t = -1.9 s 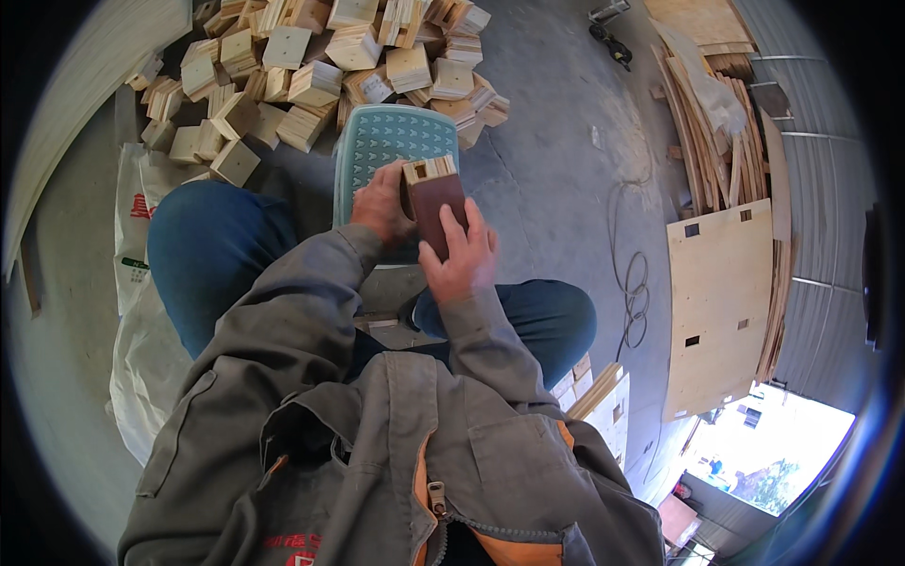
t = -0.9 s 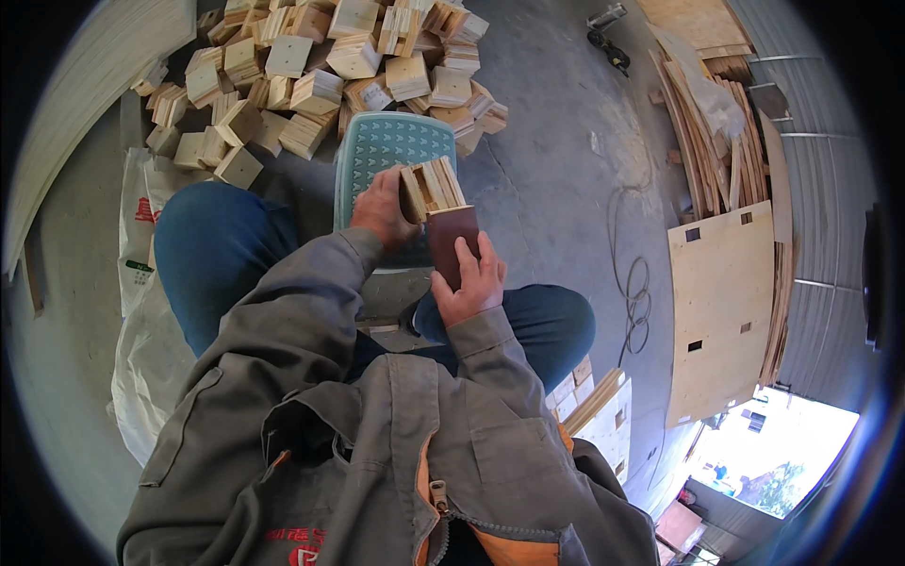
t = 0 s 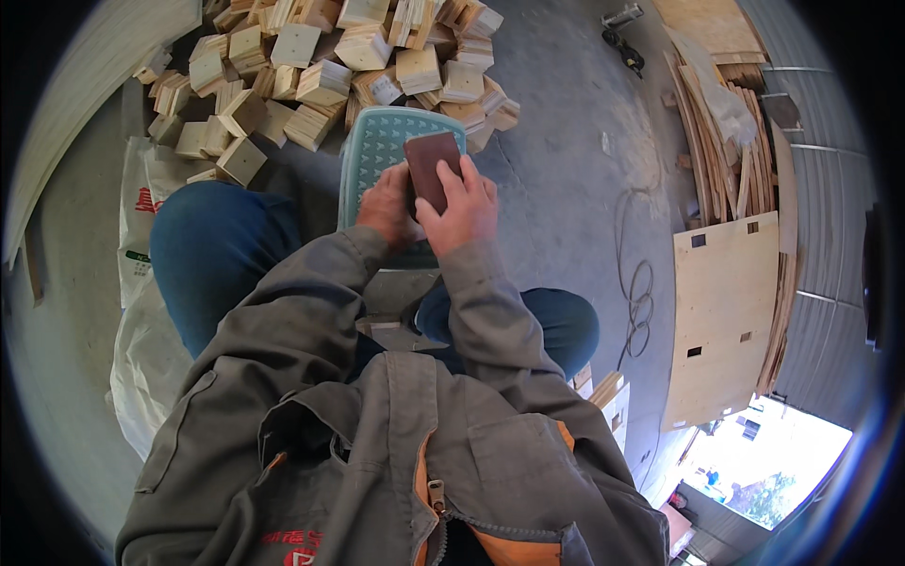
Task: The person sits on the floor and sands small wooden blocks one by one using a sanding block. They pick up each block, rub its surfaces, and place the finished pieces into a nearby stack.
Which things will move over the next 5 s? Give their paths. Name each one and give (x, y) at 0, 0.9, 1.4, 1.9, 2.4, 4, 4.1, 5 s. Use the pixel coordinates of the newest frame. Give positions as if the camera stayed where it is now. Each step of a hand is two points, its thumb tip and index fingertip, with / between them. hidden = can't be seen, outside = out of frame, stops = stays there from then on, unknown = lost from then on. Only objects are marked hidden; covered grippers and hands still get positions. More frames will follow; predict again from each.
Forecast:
layered plywood block: (414, 195) (437, 178) (414, 190) (441, 185) (434, 178) (411, 191) (410, 191) (430, 185)
reddish-brown sanding block: (436, 170) (449, 225) (439, 182) (471, 287) (473, 274) (439, 195) (437, 184) (452, 244)
left hand: (432, 223)/(415, 165) (429, 217)/(413, 165) (425, 217)/(415, 167) (427, 223)/(413, 159) (416, 205)/(416, 150) (423, 214)/(407, 165) stops
right hand: (424, 206)/(441, 164) (435, 259)/(458, 218) (430, 219)/(450, 179) (455, 308)/(484, 276) (462, 292)/(490, 265) (429, 227)/(442, 191) (427, 215)/(441, 179) (441, 278)/(455, 242)

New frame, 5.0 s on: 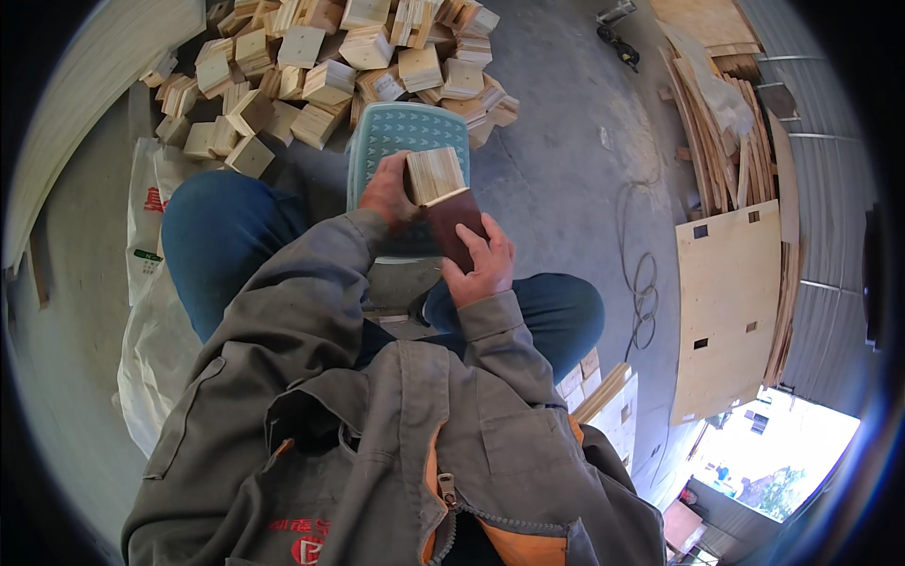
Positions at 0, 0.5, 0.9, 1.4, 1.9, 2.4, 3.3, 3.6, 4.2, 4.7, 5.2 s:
reddish-brown sanding block: (458, 229) (444, 193) (444, 159) (455, 217) (443, 139) (457, 227) (452, 203) (453, 210) (451, 157) (449, 212) (470, 142)
right hand: (448, 263)/(460, 227) (435, 227)/(446, 189) (434, 193)/(447, 156) (442, 250)/(457, 214) (433, 167)/(445, 133) (443, 259)/(456, 223) (439, 234)/(453, 197) (439, 242)/(453, 205) (437, 185)/(450, 151) (439, 244)/(453, 207) (456, 161)/(475, 134)

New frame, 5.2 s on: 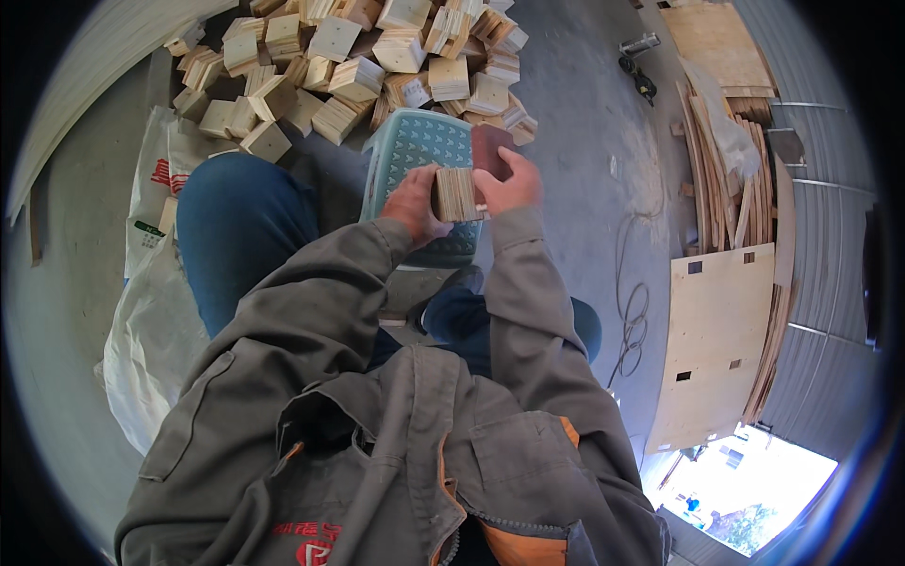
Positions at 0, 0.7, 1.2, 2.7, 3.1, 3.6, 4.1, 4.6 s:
reddish-brown sanding block: (492, 158) (494, 236) (489, 160) (484, 251) stops
left hand: (449, 222)/(439, 168) (446, 216)/(436, 166) (448, 225)/(439, 170) (416, 212)/(414, 175) (405, 198)/(413, 179) (412, 193)/(412, 175) (431, 216)/(418, 160) (437, 216)/(422, 158)
right hand: (477, 176)/(498, 151) (495, 245)/(507, 220) (488, 163)/(495, 145) (487, 259)/(491, 240) stops

